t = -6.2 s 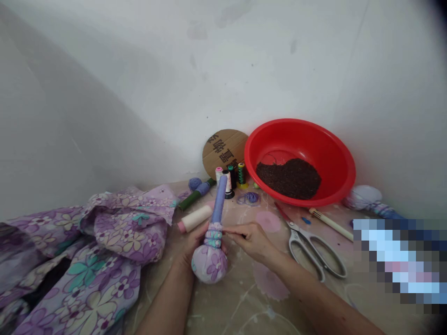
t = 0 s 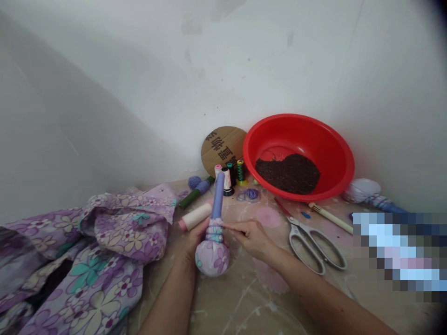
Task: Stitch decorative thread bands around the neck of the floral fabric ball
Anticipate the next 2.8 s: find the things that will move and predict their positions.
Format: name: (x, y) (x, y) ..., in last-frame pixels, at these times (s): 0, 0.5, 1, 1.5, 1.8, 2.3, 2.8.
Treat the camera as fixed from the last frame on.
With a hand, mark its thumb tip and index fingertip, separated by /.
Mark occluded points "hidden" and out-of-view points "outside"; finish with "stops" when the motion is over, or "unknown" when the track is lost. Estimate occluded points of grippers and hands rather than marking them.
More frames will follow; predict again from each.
left hand: (211, 220)/(217, 226) (211, 222)/(220, 227) (213, 223)/(223, 235) (215, 227)/(226, 235) (215, 226)/(224, 229) (213, 224)/(223, 226) (214, 223)/(222, 230)
right hand: (230, 233)/(220, 225) (231, 231)/(221, 226) (232, 230)/(223, 233) (228, 233)/(227, 238) (229, 233)/(226, 238) (228, 234)/(221, 241) (230, 235)/(221, 240)

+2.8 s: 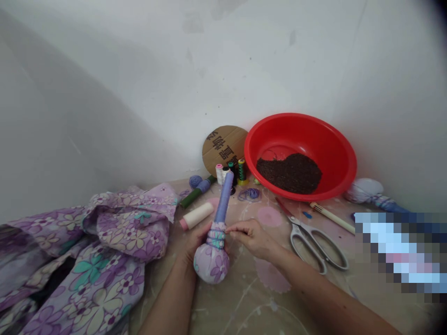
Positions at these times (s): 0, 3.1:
right hand: (231, 234)/(222, 239) (233, 230)/(228, 228)

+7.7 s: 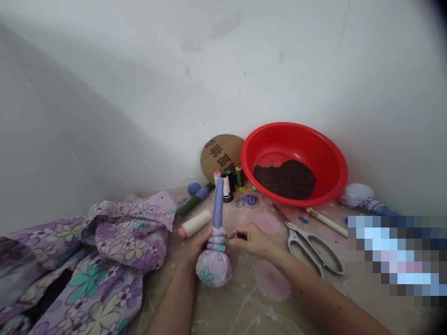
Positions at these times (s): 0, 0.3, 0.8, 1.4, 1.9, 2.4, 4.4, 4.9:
left hand: (214, 229)/(221, 230) (212, 228)/(222, 233) (210, 227)/(221, 234) (210, 227)/(220, 233) (210, 229)/(220, 236) (213, 231)/(222, 244) (223, 230)/(225, 225) unknown
right hand: (232, 242)/(229, 245) (231, 234)/(231, 243) (230, 238)/(221, 234) (231, 240)/(221, 233) (229, 239)/(221, 236) (229, 237)/(231, 243) (233, 234)/(228, 233) (232, 233)/(229, 235)

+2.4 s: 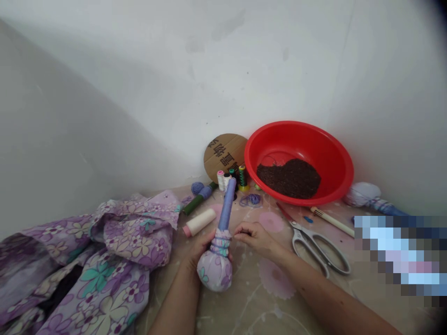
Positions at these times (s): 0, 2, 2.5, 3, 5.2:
floral fabric ball with purple handle: (219, 250) (226, 244) hidden hidden hidden
left hand: (217, 230)/(226, 242) (227, 228)/(230, 224) unknown
right hand: (233, 235)/(235, 241) (237, 232)/(233, 231) (236, 232)/(233, 233) (251, 212)/(249, 218) (242, 223)/(238, 227)

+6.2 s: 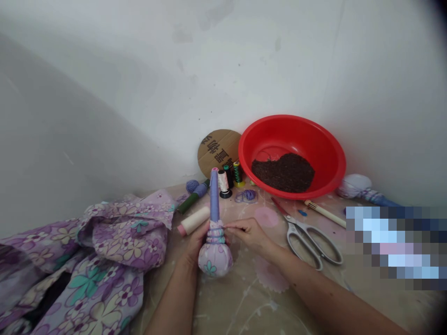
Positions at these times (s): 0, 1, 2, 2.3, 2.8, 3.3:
right hand: (227, 229)/(221, 231) (227, 229)/(222, 232) (229, 234)/(221, 229) (230, 232)/(223, 230) (230, 230)/(228, 235) (228, 233)/(228, 237)

